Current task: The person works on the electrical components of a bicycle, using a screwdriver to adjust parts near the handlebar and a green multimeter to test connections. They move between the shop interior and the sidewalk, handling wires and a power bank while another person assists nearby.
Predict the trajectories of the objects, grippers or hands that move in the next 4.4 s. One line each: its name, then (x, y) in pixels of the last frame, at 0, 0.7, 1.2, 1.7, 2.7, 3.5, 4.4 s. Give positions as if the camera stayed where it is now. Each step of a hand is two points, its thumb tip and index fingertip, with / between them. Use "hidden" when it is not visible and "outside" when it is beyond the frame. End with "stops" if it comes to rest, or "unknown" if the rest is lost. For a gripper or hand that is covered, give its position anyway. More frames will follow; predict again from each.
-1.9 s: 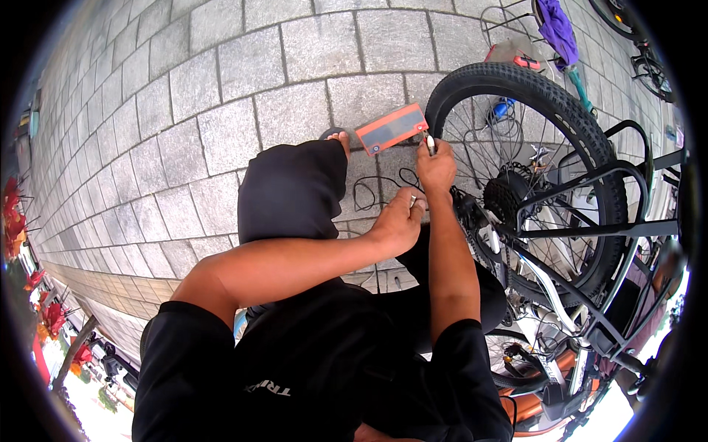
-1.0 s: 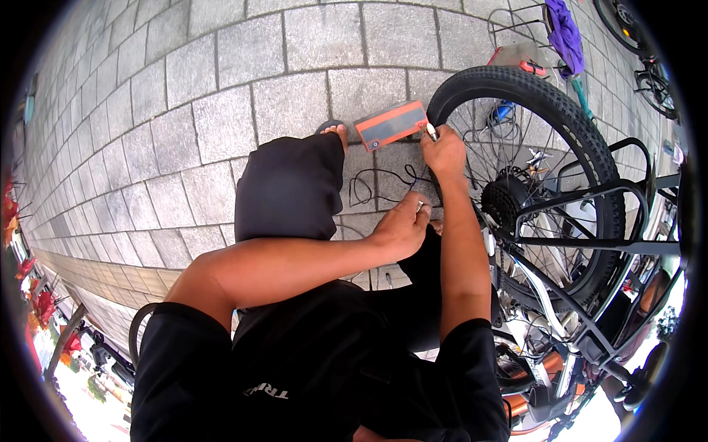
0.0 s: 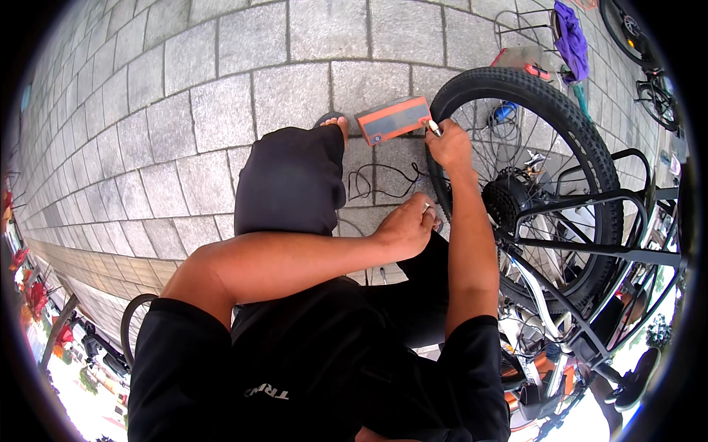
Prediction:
lime-green tester with white tip: (436, 130) (434, 128) (440, 159) (439, 186) (378, 187) (376, 162) (378, 157)
thin black cable with metal connector: (376, 180) (376, 180) (376, 180) (397, 187) (360, 202) (364, 192) (367, 191)
left hand: (432, 212)/(428, 210) (430, 212)/(427, 211) (430, 210)/(426, 208) (393, 156)/(392, 163) (372, 145)/(383, 157) (373, 151)/(374, 154) (369, 147)/(373, 151)
right hand: (431, 133)/(442, 131) (428, 131)/(441, 128) (427, 133)/(443, 122) (430, 170)/(435, 156) (364, 172)/(376, 159) (371, 160)/(382, 153) (373, 158)/(382, 150)

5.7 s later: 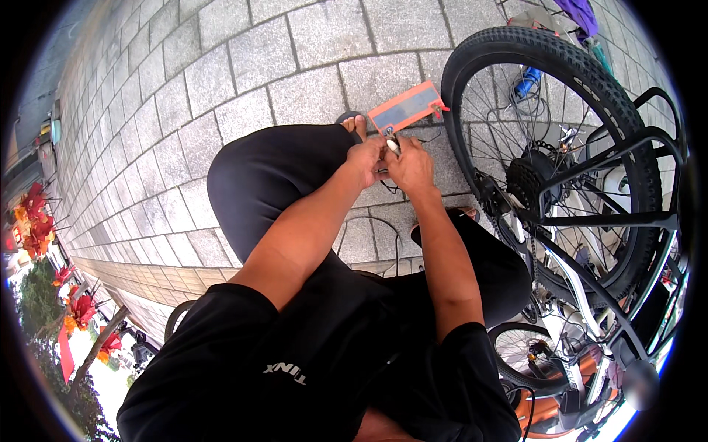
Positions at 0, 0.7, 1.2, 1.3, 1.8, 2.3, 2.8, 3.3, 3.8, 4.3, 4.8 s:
lime-green tester with white tip: (394, 149) (394, 149) (392, 147) (394, 147) (397, 147) (395, 149) (394, 148) (396, 146) (400, 149) (428, 179) (422, 180)
thin black cable with metal connector: (389, 186) (389, 186) (390, 186) (391, 186) (393, 186) (392, 186) (391, 186) (393, 184) (394, 186) (395, 196) (386, 208)
left hand: (387, 138)/(391, 143) (387, 137)/(392, 143) (385, 137)/(391, 142) (385, 137)/(392, 141) (388, 139)/(394, 142) (390, 137)/(395, 142) (387, 138)/(394, 142) (388, 138)/(395, 142) (391, 136)/(397, 141) (403, 140)/(407, 144) (410, 164)/(412, 165)
right hand: (391, 150)/(398, 143) (390, 151)/(399, 140) (389, 150)/(398, 138) (389, 149)/(397, 138) (391, 149)/(401, 136) (393, 149)/(401, 143) (392, 150)/(401, 141) (392, 149)/(403, 137) (392, 152)/(405, 137) (427, 148)/(427, 145) (426, 156)/(423, 137)

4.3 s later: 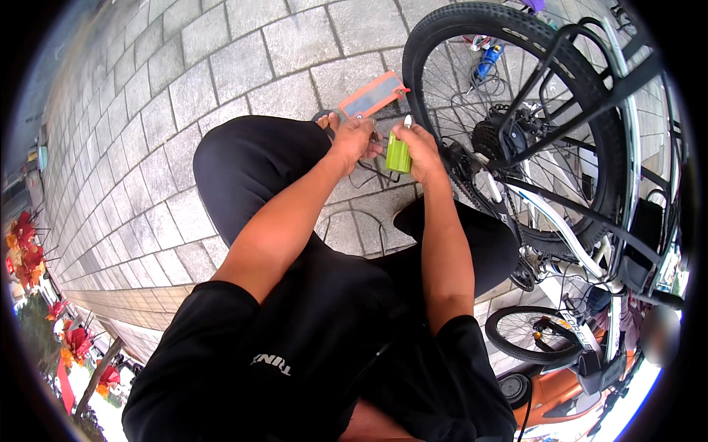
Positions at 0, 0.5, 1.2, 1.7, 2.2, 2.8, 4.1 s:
lime-green tester with white tip: (398, 152) (391, 150) (397, 176) stops
thin black cable with metal connector: (371, 177) (363, 185) (371, 160) (370, 176) (370, 175) (378, 179) (380, 176)
left hand: (372, 124)/(377, 128) (379, 139)/(382, 141) (357, 136)/(359, 147) (356, 127)/(360, 132) (362, 129)/(368, 131) (371, 128)/(379, 126) (372, 125)/(378, 123)
right hand: (395, 127)/(395, 127) (394, 132)/(390, 118) (399, 162)/(405, 155) (359, 138)/(366, 127) (367, 139)/(373, 130) (385, 136)/(375, 117) (387, 133)/(375, 114)

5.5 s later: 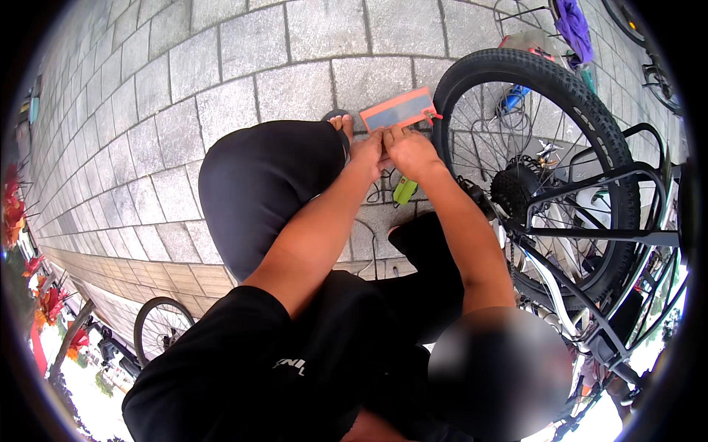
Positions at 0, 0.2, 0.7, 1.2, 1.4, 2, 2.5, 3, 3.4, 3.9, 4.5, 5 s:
right hand: (398, 150)/(391, 134) (398, 150)/(392, 135) (399, 150)/(393, 132) (391, 149)/(394, 135) (390, 149)/(394, 136) (390, 151)/(395, 137) (388, 150)/(393, 133) (385, 149)/(390, 138) (383, 150)/(388, 139) (380, 152)/(388, 144) stops

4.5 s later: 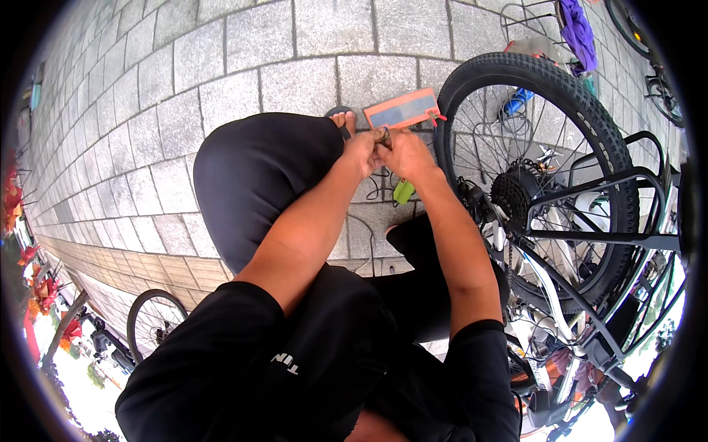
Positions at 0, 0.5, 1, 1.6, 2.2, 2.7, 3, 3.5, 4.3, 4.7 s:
thin black cable with metal connector: (381, 187) (378, 187) (375, 184) (377, 185) (377, 186) (385, 152) (378, 147) (376, 148) (375, 157) (375, 161)
silver L-shaped hex key: hidden hidden hidden hidden hidden hidden hidden (425, 369) (379, 299) (393, 308)
left hand: (381, 130)/(386, 133) (376, 131)/(381, 132) (372, 125)/(379, 127) (371, 123)/(377, 125) (373, 123)/(378, 125) (372, 111)/(374, 115) (374, 94)/(368, 88) (368, 97)/(369, 88) (374, 83)/(374, 71) (384, 97)/(383, 83)
right hand: (381, 147)/(392, 137) (379, 148)/(384, 140) (377, 145)/(381, 139) (378, 145)/(377, 138) (373, 142)/(381, 135) (390, 197)/(400, 189) (425, 284)/(430, 263) (459, 328)/(459, 319) (379, 300)/(374, 297) (374, 302)/(372, 300)

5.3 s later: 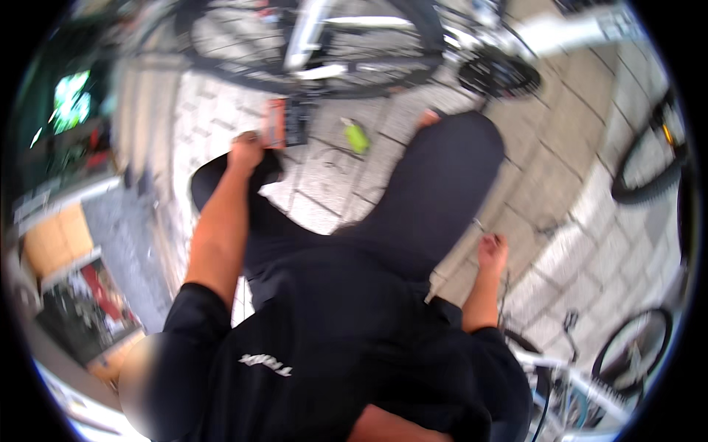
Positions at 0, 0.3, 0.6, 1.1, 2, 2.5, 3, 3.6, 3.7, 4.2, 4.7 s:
silver L-shaped hex key: (541, 212) (547, 194) (337, 119) (301, 118) (291, 123) (290, 124) (354, 147) (519, 84) (552, 128) (497, 168) hidden
small dark-handled screwdriver: hidden hidden hidden hidden hidden hidden hidden hidden hidden (450, 192) (497, 151)
left hand: (264, 139)/(262, 137) (269, 150)/(270, 147) (292, 153)/(292, 149) (306, 157)/(308, 157) (315, 155)/(317, 154) (311, 156)/(315, 155) (321, 152)/(325, 152) (298, 152)/(299, 150) (291, 153)/(291, 151) (277, 161)/(275, 158) (281, 159)/(281, 158)
right hand: (500, 232)/(498, 235) (531, 180)/(530, 177) (301, 132)/(303, 124) (288, 133)/(293, 130) (281, 140)/(287, 138) (283, 139)/(286, 133) (344, 146)/(349, 142) (495, 114)/(501, 112) (530, 144)/(535, 149) (458, 188)/(457, 200) (516, 145)/(522, 137)

